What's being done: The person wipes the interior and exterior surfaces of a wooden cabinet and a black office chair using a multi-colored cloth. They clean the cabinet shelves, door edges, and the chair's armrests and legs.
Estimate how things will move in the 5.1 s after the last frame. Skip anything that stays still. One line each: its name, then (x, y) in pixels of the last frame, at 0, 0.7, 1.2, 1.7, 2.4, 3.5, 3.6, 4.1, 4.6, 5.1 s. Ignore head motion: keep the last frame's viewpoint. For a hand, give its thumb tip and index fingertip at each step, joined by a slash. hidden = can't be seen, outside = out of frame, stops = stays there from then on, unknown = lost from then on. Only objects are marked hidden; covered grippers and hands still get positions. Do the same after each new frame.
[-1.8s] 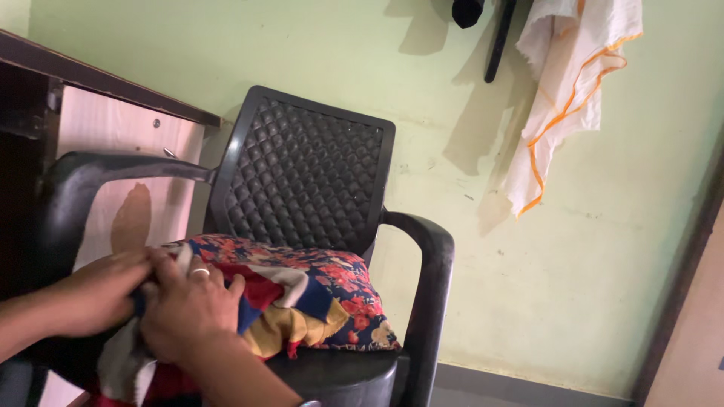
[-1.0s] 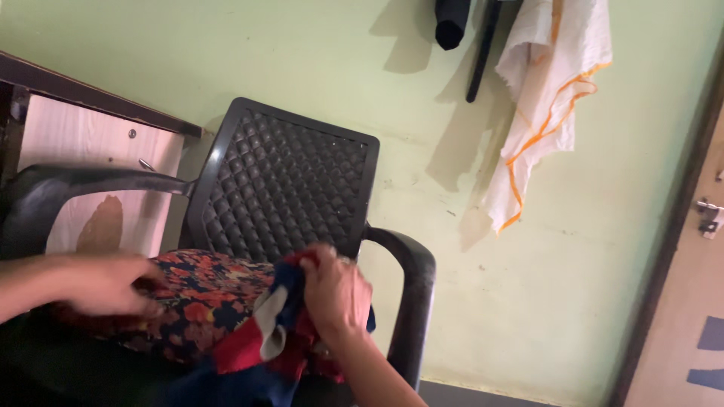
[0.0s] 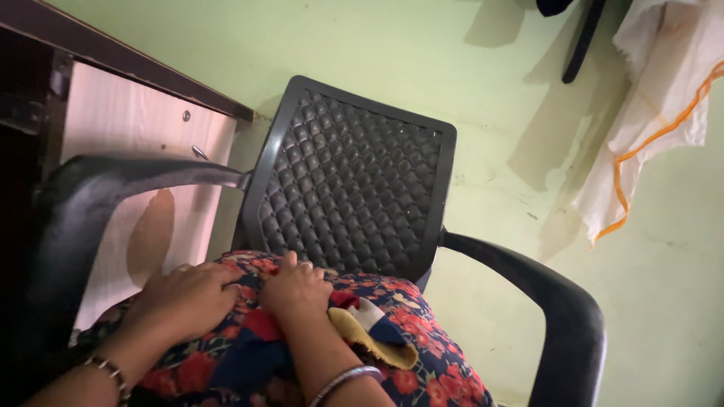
multi-colored striped cloth: (300, 337) (294, 353) (246, 302) (227, 318) (450, 392) (382, 307) (390, 312) (411, 365) (366, 330) (333, 312)
left hand: (230, 289)/(234, 273) (198, 278)/(209, 279) (180, 281)/(186, 271) (183, 273)/(195, 278) (346, 323)/(353, 306) (327, 310)/(331, 303) (323, 300)/(327, 294) (327, 286)/(326, 286) (303, 287)/(301, 296) (295, 260)/(303, 258)
right hand: (266, 281)/(289, 262) (200, 301)/(183, 288) (191, 267)/(204, 253) (191, 274)/(206, 255) (424, 373)/(424, 334) (344, 300)/(340, 283) (340, 293)/(350, 285) (341, 339)/(343, 327) (320, 323)/(317, 318) (310, 291)/(309, 282)

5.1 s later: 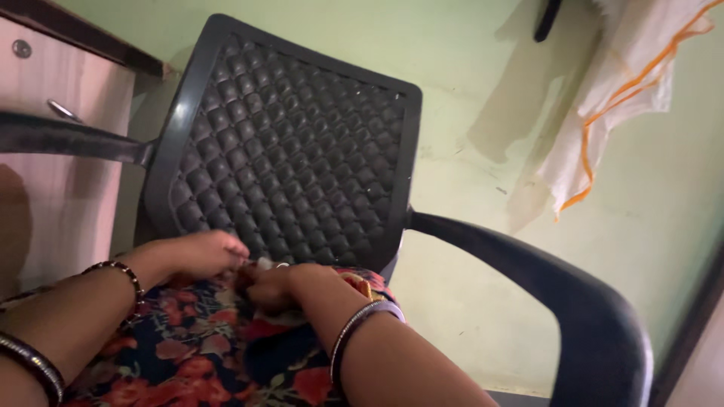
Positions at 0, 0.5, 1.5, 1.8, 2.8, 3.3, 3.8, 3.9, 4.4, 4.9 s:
multi-colored striped cloth: (288, 328) (256, 299) (252, 299) (242, 292) (212, 307) (223, 305) (219, 319) (208, 323) (232, 306) (195, 335)
left hand: (237, 263)/(247, 259) (225, 195)/(218, 198) (202, 204)/(199, 218) (199, 200)/(200, 216) (198, 198)/(200, 217) (195, 212)/(191, 238) (187, 216)/(181, 243) (185, 211)/(181, 240) (164, 309)/(169, 273) (114, 222)/(107, 235)
right hand: (256, 305)/(256, 291) (190, 281)/(199, 236) (233, 273)/(237, 257) (234, 268)/(231, 252) (180, 276)/(181, 264) (197, 293)/(191, 276) (192, 296)/(178, 278) (189, 304)/(179, 290) (249, 280)/(260, 272) (121, 319)/(118, 302)

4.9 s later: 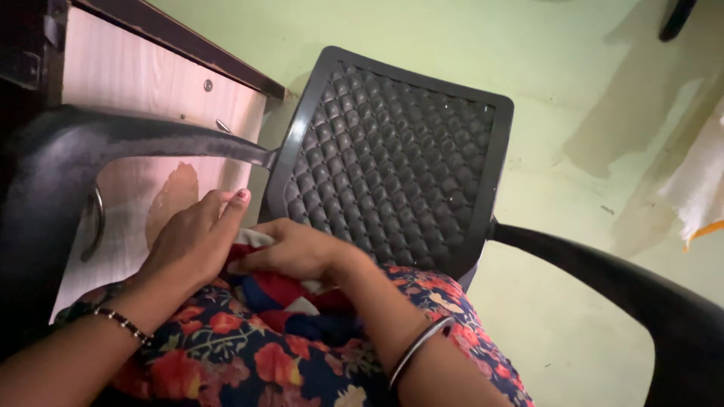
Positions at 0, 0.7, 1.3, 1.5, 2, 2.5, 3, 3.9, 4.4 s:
multi-colored striped cloth: (288, 294) (273, 281) (246, 377) (235, 344) outside (11, 229) (167, 216) (203, 198) outside
left hand: (242, 200)/(234, 213) (242, 192)/(223, 199) (232, 207)/(241, 207) (192, 131)/(211, 204) outside outside (150, 151)/(139, 110) (180, 188)/(176, 177) outside
right hand: (243, 271)/(239, 262) (242, 237)/(256, 233) (210, 355)/(200, 309) (227, 204)/(217, 201) (43, 164)/(66, 174) (68, 139)/(79, 84) (182, 160)/(186, 110) (198, 198)/(220, 136) outside

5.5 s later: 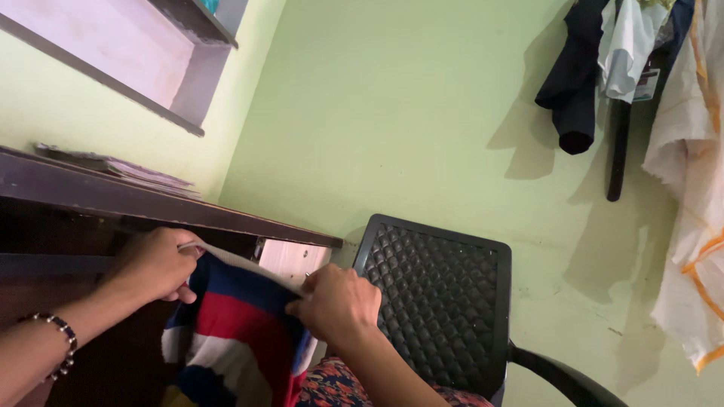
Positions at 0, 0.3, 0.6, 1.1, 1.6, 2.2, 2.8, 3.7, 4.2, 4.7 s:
multi-colored striped cloth: (238, 328) (239, 343) (251, 380) (249, 377) (245, 364) (255, 367) (255, 402) outside outside outside
left hand: (196, 249)/(203, 252) (239, 256)/(242, 250) (270, 316)/(260, 285) (261, 342)/(254, 298) (270, 305)/(269, 268) (268, 357)/(272, 300) outside/(265, 341) outside outside (564, 359)/(542, 360)
right hand: (290, 309)/(307, 290) (292, 294)/(297, 282) (268, 335)/(276, 312) (266, 351)/(278, 323) (276, 308)/(282, 291) (269, 357)/(281, 342) outside/(275, 401) outside outside (605, 396)/(606, 380)

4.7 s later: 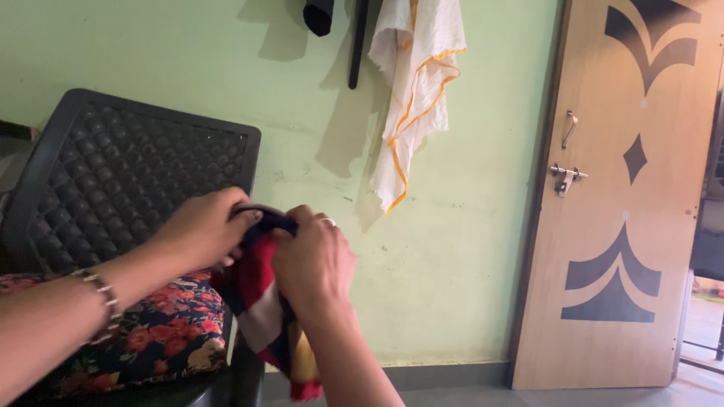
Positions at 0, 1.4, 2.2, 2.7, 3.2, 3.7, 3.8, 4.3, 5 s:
multi-colored striped cloth: (269, 294) (270, 291) (266, 281) (239, 285) (240, 278) (238, 300) (238, 302) (228, 329) (233, 343)
left hand: (260, 213)/(248, 221) (205, 257)/(245, 225) (211, 264)/(232, 210) (194, 246)/(215, 201) (204, 246)/(210, 199) (225, 223)/(246, 227) (233, 214)/(253, 227) (249, 230)/(261, 228) (253, 249)/(260, 226)
right hand: (280, 235)/(291, 224) (237, 257)/(256, 254) (231, 238)/(249, 233) (228, 254)/(238, 223) (215, 247)/(230, 245) (221, 241)/(252, 231) (228, 239)/(258, 234) (251, 232)/(269, 226) (253, 246)/(276, 230)

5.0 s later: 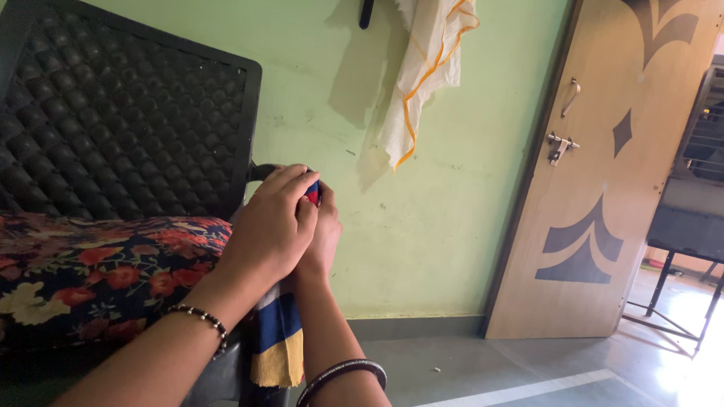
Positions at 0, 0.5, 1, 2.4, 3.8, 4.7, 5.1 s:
multi-colored striped cloth: (277, 300) (274, 288) (289, 293) (326, 391) outside outside outside
left hand: (306, 201)/(308, 175) (289, 223)/(296, 172) (296, 253)/(304, 201) outside/(360, 379) (295, 362)/(296, 356) (271, 367)/(300, 402) (268, 376)/(295, 394)
right hand: (292, 198)/(313, 183) (283, 212)/(314, 186) (283, 238)/(321, 205) (320, 374)/(328, 375) (385, 348)/(355, 345) (347, 356)/(313, 383) (342, 368)/(319, 383)

